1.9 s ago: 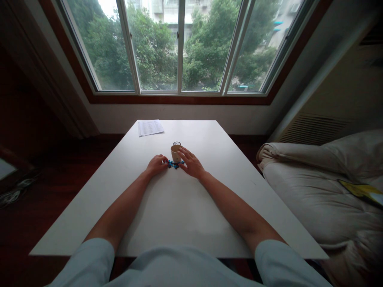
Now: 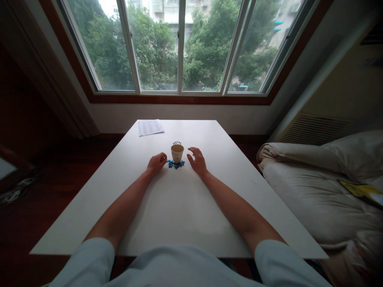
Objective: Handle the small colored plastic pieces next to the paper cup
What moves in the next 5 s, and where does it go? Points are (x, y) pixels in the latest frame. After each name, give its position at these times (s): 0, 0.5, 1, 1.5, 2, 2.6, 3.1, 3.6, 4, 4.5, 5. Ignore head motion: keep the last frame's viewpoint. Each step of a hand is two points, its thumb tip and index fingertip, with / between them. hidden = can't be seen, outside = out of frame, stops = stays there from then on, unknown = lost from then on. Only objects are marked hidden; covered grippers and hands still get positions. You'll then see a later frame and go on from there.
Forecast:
left hand: (166, 160)/(166, 159) (165, 158)/(166, 156) (165, 156)/(169, 152) (171, 158)/(176, 148) (172, 161)/(177, 149) (171, 159)/(174, 150) (169, 159)/(171, 149) (168, 160)/(171, 157) (168, 162)/(171, 160) stops
right hand: (189, 155)/(188, 149) (188, 155)/(187, 151) (188, 156)/(186, 152) (187, 157)/(185, 153) (186, 157)/(184, 154) (186, 159)/(186, 161) (183, 168)/(181, 165) (183, 166)/(182, 166) stops

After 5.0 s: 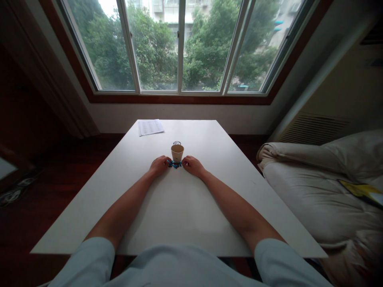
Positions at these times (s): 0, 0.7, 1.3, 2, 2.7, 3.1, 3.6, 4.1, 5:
right hand: (185, 165)/(183, 165) (187, 161)/(185, 162) (190, 156)/(186, 154) (184, 159)/(182, 150) (183, 160)/(180, 150) (183, 161)/(180, 150) (183, 161)/(180, 151) (183, 161)/(181, 150) (184, 159)/(183, 149)

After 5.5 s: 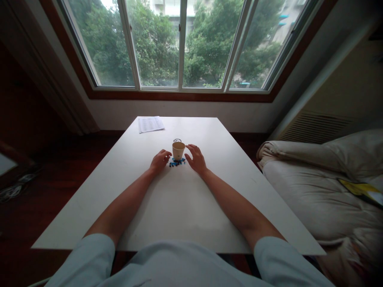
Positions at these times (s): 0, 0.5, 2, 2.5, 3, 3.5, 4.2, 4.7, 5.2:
left hand: (168, 157)/(172, 156) (168, 158)/(173, 156) (170, 161)/(176, 159) (170, 160)/(174, 159) (170, 160)/(175, 158) (169, 154)/(172, 154) (173, 146)/(173, 145) (168, 147)/(170, 146) (165, 158)/(167, 157)
right hand: (187, 155)/(186, 146) (185, 156)/(183, 157) (183, 161)/(180, 157) (188, 159)/(184, 159) (186, 161)/(183, 161) stops

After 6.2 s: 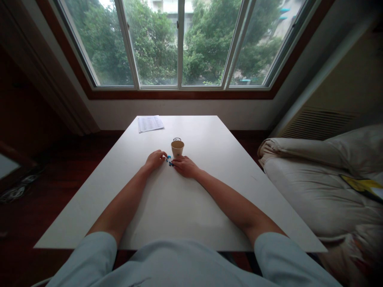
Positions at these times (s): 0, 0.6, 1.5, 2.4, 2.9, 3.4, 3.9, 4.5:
right hand: (175, 167)/(171, 164) (176, 167)/(172, 165) (181, 157)/(177, 149) (182, 156)/(180, 148) (182, 156)/(180, 149) (183, 155)/(181, 148) (185, 154)/(182, 148) (188, 151)/(186, 146)

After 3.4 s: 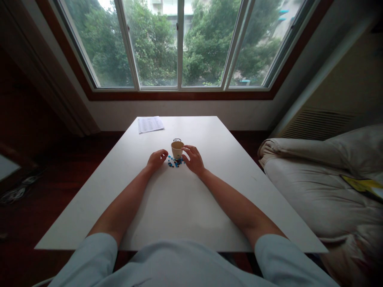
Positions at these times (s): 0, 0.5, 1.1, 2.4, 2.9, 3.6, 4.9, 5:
left hand: (166, 156)/(168, 156) (168, 154)/(170, 154) (168, 153)/(171, 154) (170, 152)/(172, 152) (169, 153)/(172, 153) (173, 155)/(176, 144) (172, 155)/(175, 146) (169, 154)/(172, 146)
right hand: (183, 155)/(181, 148) (185, 155)/(182, 148) (188, 151)/(186, 147) (188, 152)/(186, 149) (188, 152)/(185, 150) (188, 152)/(185, 150) (183, 157)/(182, 159) (182, 158)/(182, 160)

